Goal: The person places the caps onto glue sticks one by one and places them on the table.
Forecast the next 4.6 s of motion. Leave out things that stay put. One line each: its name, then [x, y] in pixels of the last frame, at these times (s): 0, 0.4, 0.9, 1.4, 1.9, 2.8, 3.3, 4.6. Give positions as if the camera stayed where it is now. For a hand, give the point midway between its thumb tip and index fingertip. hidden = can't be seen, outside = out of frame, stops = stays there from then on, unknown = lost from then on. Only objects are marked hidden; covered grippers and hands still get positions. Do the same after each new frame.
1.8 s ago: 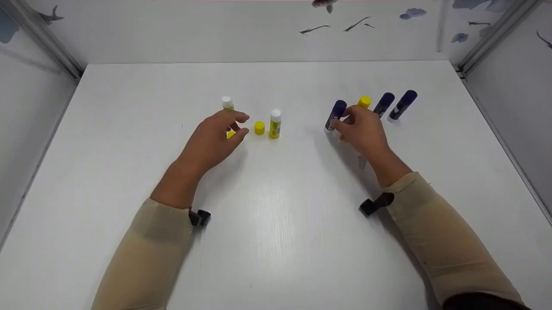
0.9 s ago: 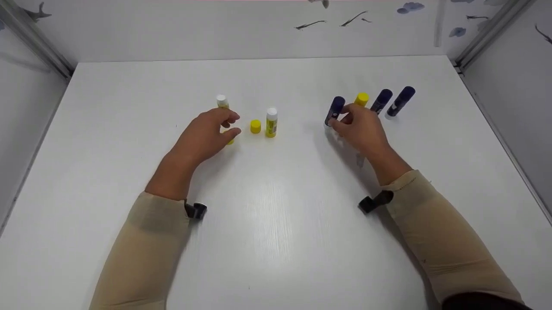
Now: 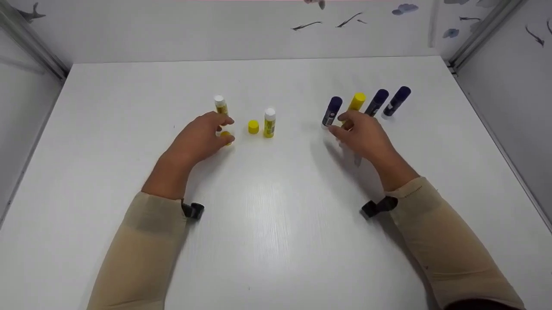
left hand: [237, 133] [236, 137] [235, 141] stops
right hand: [337, 125] [330, 128] [324, 129] [320, 128] [316, 126] [290, 119] [282, 120] [272, 123]

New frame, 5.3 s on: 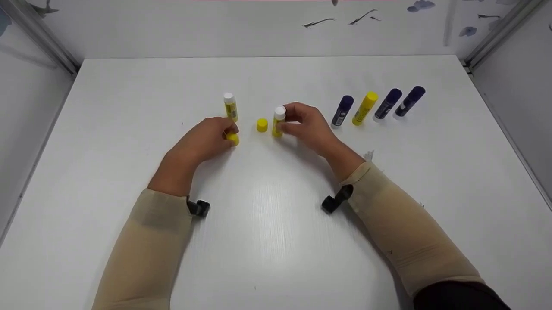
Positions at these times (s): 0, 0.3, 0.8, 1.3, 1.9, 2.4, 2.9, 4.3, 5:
yellow glue stick cap: [233, 139] [233, 138] [233, 139] [233, 139] [235, 138] [235, 137] [236, 137] [248, 136] [255, 134]
yellow glue stick: [279, 122] [279, 122] [279, 124] [281, 123] [283, 124] [285, 125] [286, 128] [300, 134] [300, 137]
left hand: [240, 140] [240, 140] [241, 141] [241, 140] [242, 138] [243, 139] [243, 139] [254, 141] [261, 140]
right hand: [281, 122] [281, 122] [282, 124] [284, 123] [286, 122] [287, 123] [288, 126] [301, 133] [301, 135]

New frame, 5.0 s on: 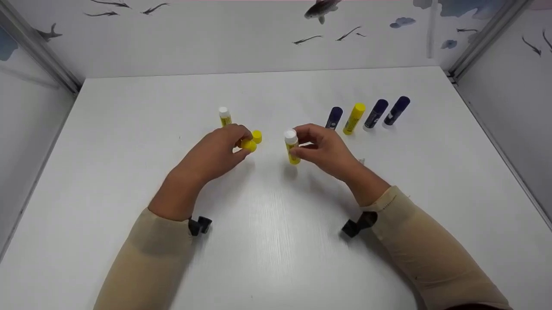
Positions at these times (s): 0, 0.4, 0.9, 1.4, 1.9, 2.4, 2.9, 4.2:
yellow glue stick cap: [249, 146] [252, 146] [257, 148] [265, 147] [268, 148] [269, 150] [271, 152] [274, 151]
left hand: [255, 151] [257, 152] [260, 153] [266, 154] [270, 155] [271, 156] [273, 159] [276, 159]
right hand: [293, 145] [293, 146] [292, 147] [290, 149] [286, 154] [285, 158] [286, 159] [291, 157]

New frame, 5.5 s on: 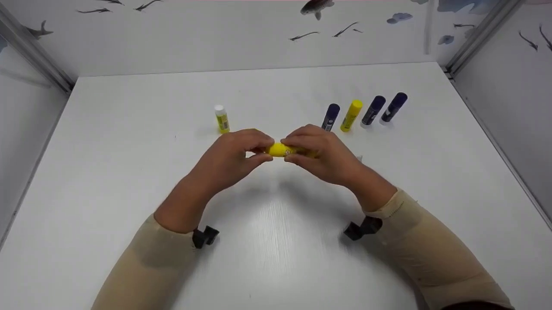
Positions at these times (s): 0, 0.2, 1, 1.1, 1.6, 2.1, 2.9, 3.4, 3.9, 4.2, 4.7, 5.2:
yellow glue stick cap: [276, 150] [277, 151] [274, 154] [274, 155] [274, 154] [273, 155] [275, 152] [276, 150] [277, 147] [277, 145] [282, 138] [290, 130]
yellow glue stick: [294, 152] [294, 153] [292, 155] [292, 155] [292, 155] [291, 156] [293, 154] [292, 154] [292, 151] [293, 150] [296, 145] [299, 138]
left hand: [279, 156] [280, 157] [280, 161] [280, 160] [279, 160] [278, 159] [276, 157] [276, 154] [272, 149] [270, 146] [266, 143] [265, 142]
right hand: [287, 154] [288, 154] [286, 159] [286, 159] [285, 160] [285, 160] [288, 158] [288, 157] [290, 155] [290, 153] [293, 148] [298, 140]

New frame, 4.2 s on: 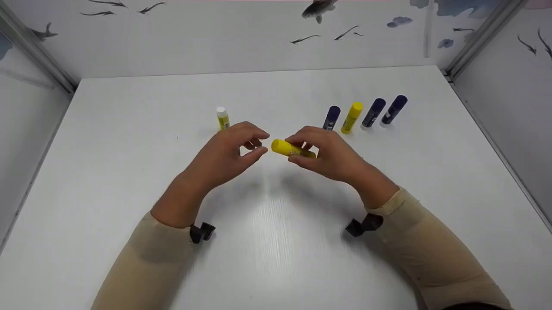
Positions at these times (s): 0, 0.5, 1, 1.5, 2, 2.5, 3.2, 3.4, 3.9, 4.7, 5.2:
yellow glue stick cap: [279, 146] [283, 139] [291, 132] [303, 122] [310, 122] [310, 125] [311, 124] [311, 125] [313, 123] [312, 118] [309, 117]
yellow glue stick: [294, 152] [297, 146] [300, 139] [306, 134] [309, 133] [308, 135] [309, 134] [309, 135] [310, 134] [308, 129] [307, 128]
left hand: [272, 147] [267, 144] [266, 144] [264, 143] [264, 143] [261, 143] [256, 136] [258, 132] [266, 133] stops
right hand: [291, 154] [294, 149] [299, 142] [308, 133] stops

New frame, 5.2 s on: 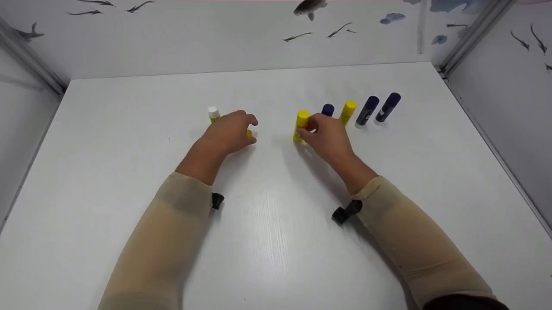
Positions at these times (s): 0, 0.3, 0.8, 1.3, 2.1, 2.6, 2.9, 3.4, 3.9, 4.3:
yellow glue stick cap: [249, 133] [249, 133] [249, 135] [249, 137] [249, 138] [247, 137] [245, 138] [242, 141] [237, 145] [233, 143]
left hand: [260, 134] [259, 136] [257, 138] [256, 139] [255, 139] [253, 139] [251, 139] [248, 145] [244, 150] [239, 148]

